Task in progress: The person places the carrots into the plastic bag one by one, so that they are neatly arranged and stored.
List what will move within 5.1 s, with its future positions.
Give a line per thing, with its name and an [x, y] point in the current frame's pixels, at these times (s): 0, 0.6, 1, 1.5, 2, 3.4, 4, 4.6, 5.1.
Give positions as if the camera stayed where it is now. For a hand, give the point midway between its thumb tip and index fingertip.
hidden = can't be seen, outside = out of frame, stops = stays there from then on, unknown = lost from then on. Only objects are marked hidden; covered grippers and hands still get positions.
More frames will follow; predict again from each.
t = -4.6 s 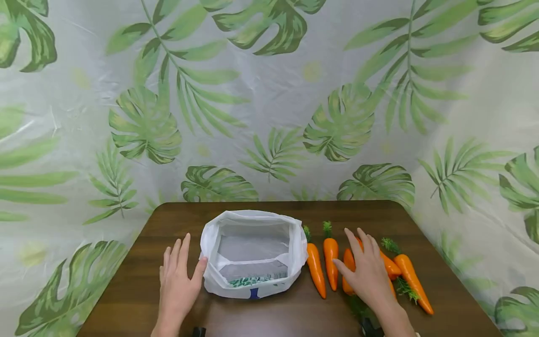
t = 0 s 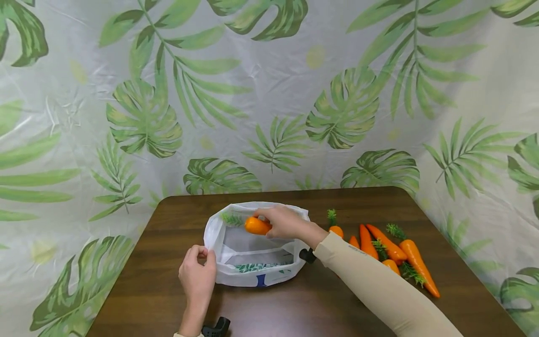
orange toy carrot: [336, 232] [336, 232] [336, 232] [336, 232] [336, 232] [336, 232] [335, 250] stops
right hand: [264, 227] [269, 230] [269, 228] [268, 225] [268, 223] [327, 217] [335, 229] [333, 234] [331, 236]

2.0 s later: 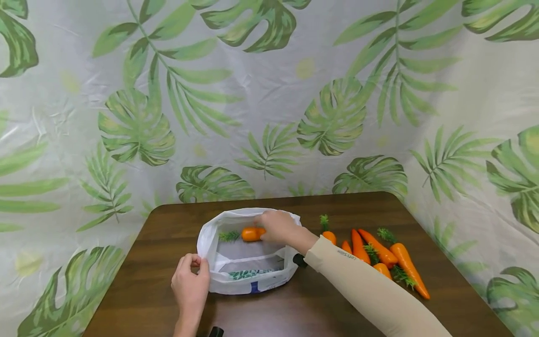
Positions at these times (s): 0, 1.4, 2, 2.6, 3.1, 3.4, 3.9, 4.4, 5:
orange toy carrot: [329, 238] [329, 238] [325, 252] [323, 249] [322, 251] [322, 247] [322, 239] [317, 231] [307, 220]
right hand: [261, 229] [319, 221] [327, 234] [326, 239] [324, 240] [324, 237] [325, 231] [322, 224] [314, 219]

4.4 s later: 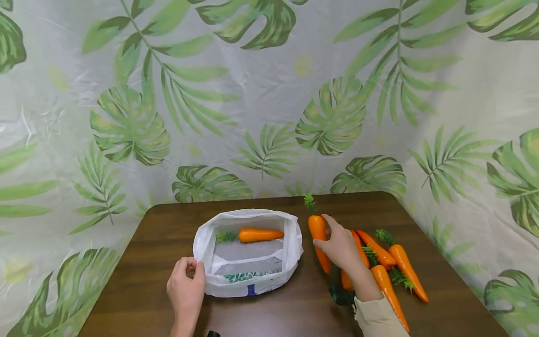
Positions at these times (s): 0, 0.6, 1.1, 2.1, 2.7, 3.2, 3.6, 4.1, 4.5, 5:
orange toy carrot: [319, 240] [310, 229] [296, 224] [260, 221] [254, 234] [254, 243] stops
right hand: [321, 225] [313, 221] [298, 218] [262, 220] [258, 232] [259, 240] [259, 242] [257, 244] [260, 241] [262, 238]

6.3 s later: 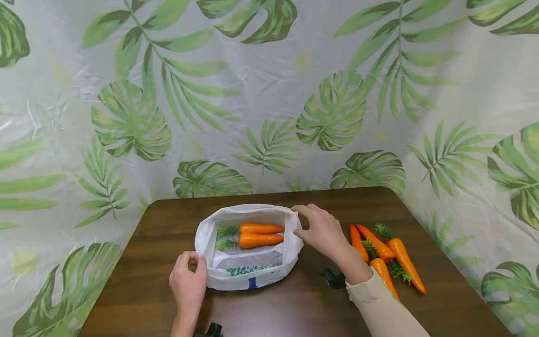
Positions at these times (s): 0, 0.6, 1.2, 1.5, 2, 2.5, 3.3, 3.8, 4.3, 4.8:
orange toy carrot: [383, 276] [383, 276] [383, 276] [383, 276] [383, 286] [382, 286] [383, 285] [383, 278] [368, 264] [353, 254]
right hand: [296, 220] [331, 228] [358, 241] [366, 252] [374, 264] [374, 269] [378, 265] [375, 257] [362, 246] [349, 238]

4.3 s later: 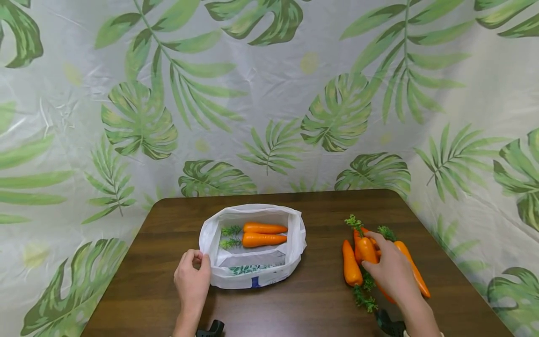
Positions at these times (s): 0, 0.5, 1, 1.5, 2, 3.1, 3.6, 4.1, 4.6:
orange toy carrot: [371, 261] [357, 252] [342, 245] [323, 236] [303, 228] [257, 227] [249, 237] [253, 248] [254, 252]
right hand: [366, 247] [352, 239] [338, 236] [318, 230] [301, 223] [255, 226] [248, 235] [255, 246] [256, 249]

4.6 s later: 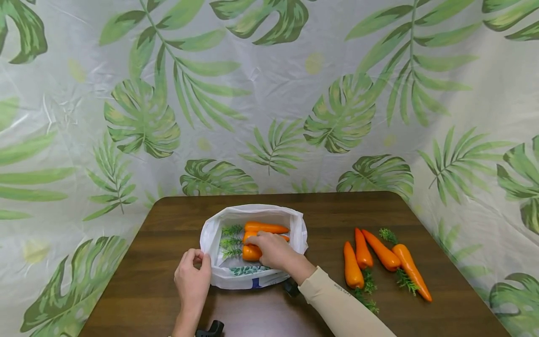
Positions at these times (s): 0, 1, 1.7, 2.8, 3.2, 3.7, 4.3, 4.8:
right hand: [257, 249] [259, 247] [275, 239] [331, 236] [355, 238] [379, 245] [397, 248] [401, 251]

